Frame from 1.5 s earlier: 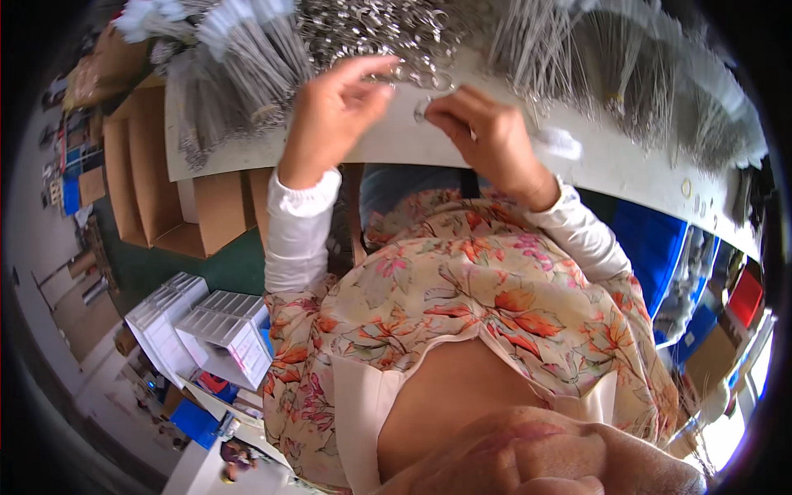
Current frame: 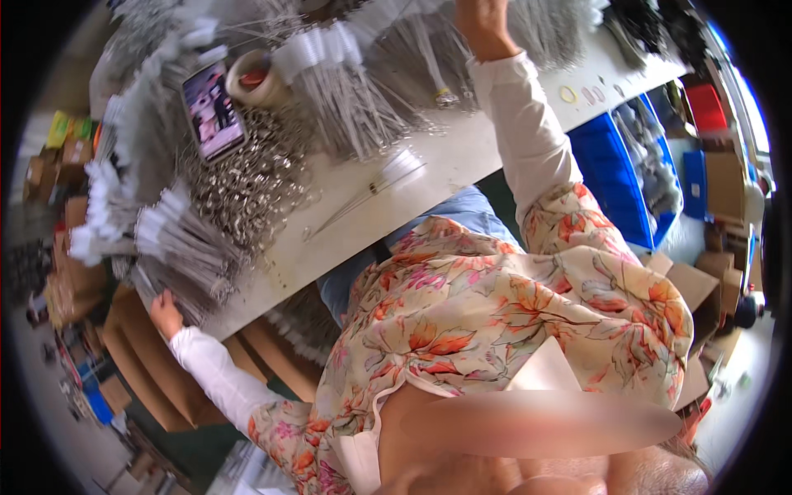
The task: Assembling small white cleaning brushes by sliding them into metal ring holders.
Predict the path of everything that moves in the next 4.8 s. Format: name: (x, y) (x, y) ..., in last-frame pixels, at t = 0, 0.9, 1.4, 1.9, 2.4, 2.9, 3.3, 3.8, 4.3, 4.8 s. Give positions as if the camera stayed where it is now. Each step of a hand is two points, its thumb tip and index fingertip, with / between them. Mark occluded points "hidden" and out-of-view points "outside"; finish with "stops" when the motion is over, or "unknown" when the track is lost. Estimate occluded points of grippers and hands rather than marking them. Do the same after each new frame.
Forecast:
bunch of white wire brushes: (372, 189) (372, 189) (372, 189) (372, 189) (372, 189) (372, 189) (372, 189) (400, 166) (333, 234) (340, 218)
metal ring holder: (307, 234) (307, 234) (307, 234) (307, 234) (307, 234) (307, 234) (306, 236) (306, 238) (296, 251) (280, 240)
second bunch of white wire brushes: hidden (133, 297) (143, 273) (176, 227) (353, 254) (347, 214) (434, 209) (408, 175) (339, 254) (295, 230)
left hand: (165, 289)/(169, 295) (141, 303)/(143, 295) (153, 277)/(160, 265) (208, 242)/(218, 229) (342, 197)/(329, 189) (388, 258)/(328, 176) (350, 246)/(332, 225) (302, 241)/(305, 240) (295, 255)/(288, 235) (280, 244)/(260, 223)
right hand: outside outside/(562, 2) (622, 7)/outside (310, 102)/(281, 116) (332, 129)/(312, 148) (351, 216)/(350, 215) (428, 201)/(429, 199) (344, 235)/(341, 229) (340, 250)/(342, 251) (288, 229)/(289, 226)

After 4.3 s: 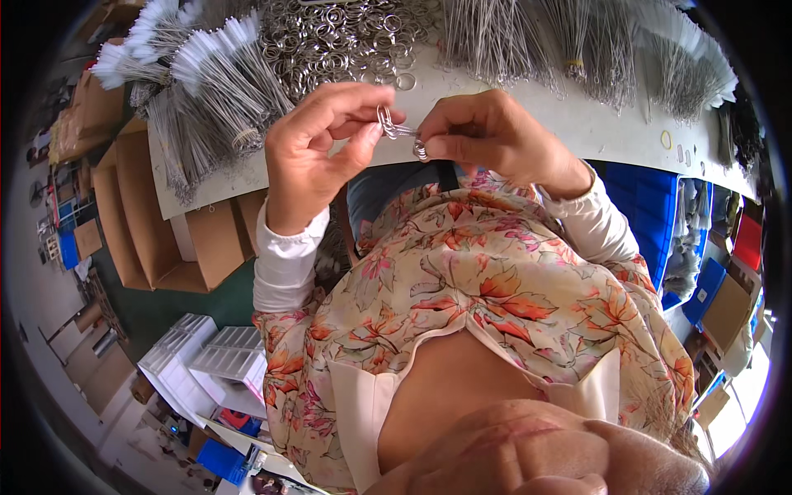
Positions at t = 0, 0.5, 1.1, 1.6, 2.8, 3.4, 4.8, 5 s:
bunch of white wire brushes: (407, 131) (429, 118) (426, 128) (386, 145) (307, 245) hidden hidden hidden
metal ring holder: (385, 120) (386, 93) (364, 96) (336, 106) hidden hidden hidden hidden
second bunch of white wire brushes: (424, 150) (407, 93) (448, 131) (391, 156) (303, 254) hidden hidden hidden
left hand: (374, 127)/(382, 99) (372, 102)/(367, 65) (357, 85)/(362, 81) (309, 98)/(331, 97) (329, 217)/(329, 212) (213, 175)/(226, 153) outside outside
right hand: (431, 145)/(426, 148) (403, 85)/(397, 87) (399, 100)/(390, 94) (377, 114)/(367, 106) (366, 169)/(362, 166) (356, 154)/(351, 154) unknown

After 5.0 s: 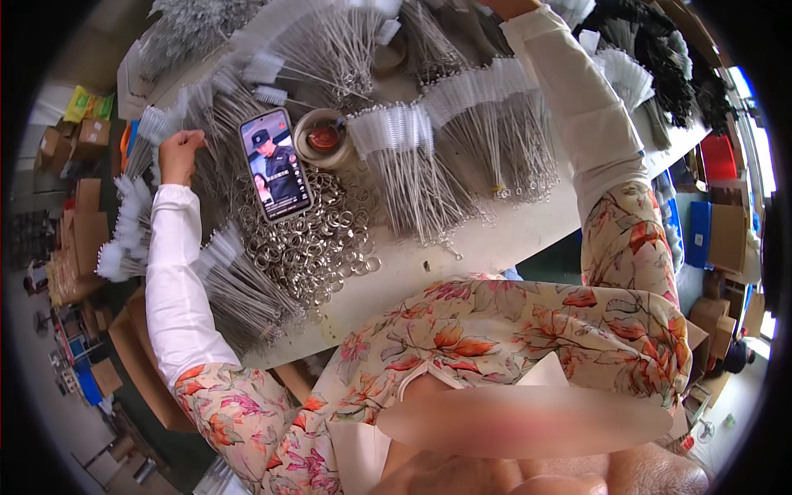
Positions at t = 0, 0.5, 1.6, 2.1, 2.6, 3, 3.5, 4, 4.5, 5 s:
third bunch of white wire brushes: hidden hidden (271, 217) (443, 299) (549, 226) (480, 275) (398, 284) (477, 260) (390, 316) (455, 276)
metal ring holder: hidden hidden hidden hidden hidden hidden (382, 280) (380, 322) (377, 314) (364, 290)
left hand: (200, 132)/(202, 137) (140, 123)/(141, 121) (336, 226)/(335, 200) (447, 266)/(446, 255) (454, 293)/(450, 276) (404, 286)/(404, 278) (369, 278)/(366, 273) (381, 327)/(374, 310) (373, 317)/(364, 307) (326, 291)/(315, 269)
right hand: outside outside (409, 89)/(386, 92) (446, 206)/(426, 212) (490, 255)/(483, 252) (475, 278)/(479, 274) (402, 289)/(396, 284) (411, 325)/(398, 329) (389, 314)/(383, 315) (379, 299)/(376, 295)

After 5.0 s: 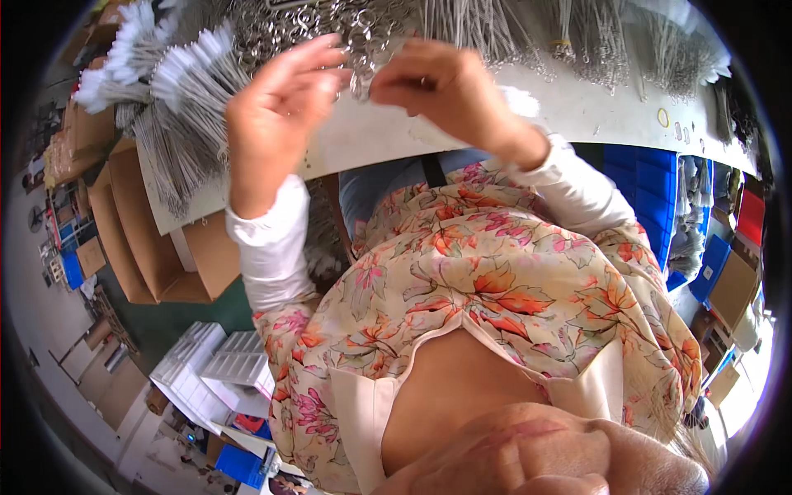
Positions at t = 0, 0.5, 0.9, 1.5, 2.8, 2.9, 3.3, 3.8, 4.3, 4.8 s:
third bunch of white wire brushes: (495, 99) (450, 96) stops
metal ring holder: (361, 87) (355, 124) stops
fourth bunch of white wire brushes: hidden hidden hidden hidden (151, 115) (165, 92) (334, 19) (405, 135) (389, 91) (418, 114)
left hand: (306, 70)/(300, 43) (225, 72)/(221, 79) (124, 123)/(128, 117) (169, 151)/(172, 159) (160, 112)/(187, 92) (176, 108)/(207, 91) (390, 51)/(382, 23) (432, 76)/(434, 54) (445, 140)/outside (414, 114)/(405, 97)
right hand: (379, 104)/(376, 100) outside outside outside unknown

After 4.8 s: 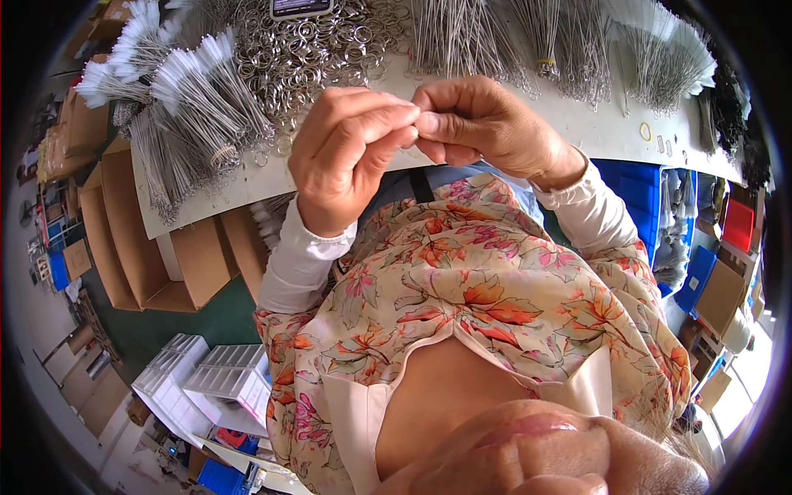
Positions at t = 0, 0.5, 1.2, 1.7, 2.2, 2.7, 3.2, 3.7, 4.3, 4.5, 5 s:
third bunch of white wire brushes: (445, 112) (445, 112) (445, 112) (445, 112) (445, 112) (474, 105) (389, 135) (412, 144) (391, 140) (379, 145) (373, 154)
metal ring holder: (353, 132) (353, 132) (353, 132) (353, 132) (353, 132) (350, 131) (352, 127) (372, 104) (355, 84) (345, 94) (323, 101)
fourth bunch of white wire brushes: (416, 124) (447, 148) (454, 178) (457, 167) (613, 120) (495, 114) (496, 138) (387, 91) (378, 92) (365, 105) (352, 116)
left hand: (412, 124)/(405, 107) (447, 152)/(438, 139) (456, 185)/(450, 173) (449, 178)/(441, 157) (344, 126)/(336, 117) (344, 127)/(342, 130) (339, 126)/(353, 112) (359, 113)/(352, 77) (345, 81)/(355, 63) (335, 85)/(344, 86) (308, 90)/(317, 90)
right hand: (418, 118)/(413, 145) (451, 148)/(449, 158) (457, 164)/(465, 159) (456, 161)/(456, 150) (537, 110)/(541, 112) (392, 145)/(395, 136) (406, 156)/(402, 149) (389, 93)/(379, 104) (381, 96)/(373, 95) (375, 105)/(368, 107) (359, 113)/(349, 117)

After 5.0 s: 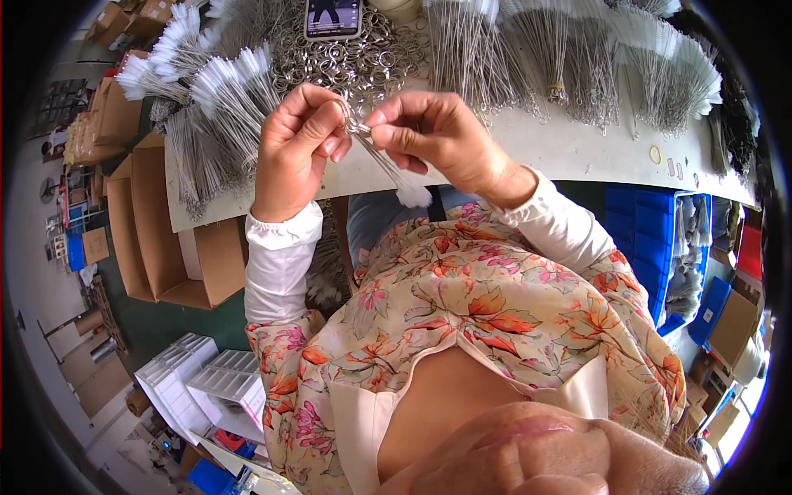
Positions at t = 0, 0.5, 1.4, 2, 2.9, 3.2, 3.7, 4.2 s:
third bunch of white wire brushes: (389, 167) (363, 182) (337, 196) (306, 282) hidden hidden hidden hidden
metal ring holder: (346, 116) (331, 125) (320, 162) hidden hidden hidden hidden hidden
fourth bunch of white wire brushes: (371, 132) (421, 166) (344, 193) (312, 281) hidden hidden hidden hidden
left hand: (334, 106)/(342, 107) (318, 97)/(337, 97) (306, 138)/(328, 128) (346, 249)/(344, 243) (196, 32)/(210, 29) (238, 12)/(232, 20) outside outside
right hand: (377, 130)/(370, 133) (368, 123)/(363, 128) (324, 107)/(332, 114) (377, 190)/(386, 194) (430, 95)/(429, 100) (503, 44)/(499, 51) outside outside

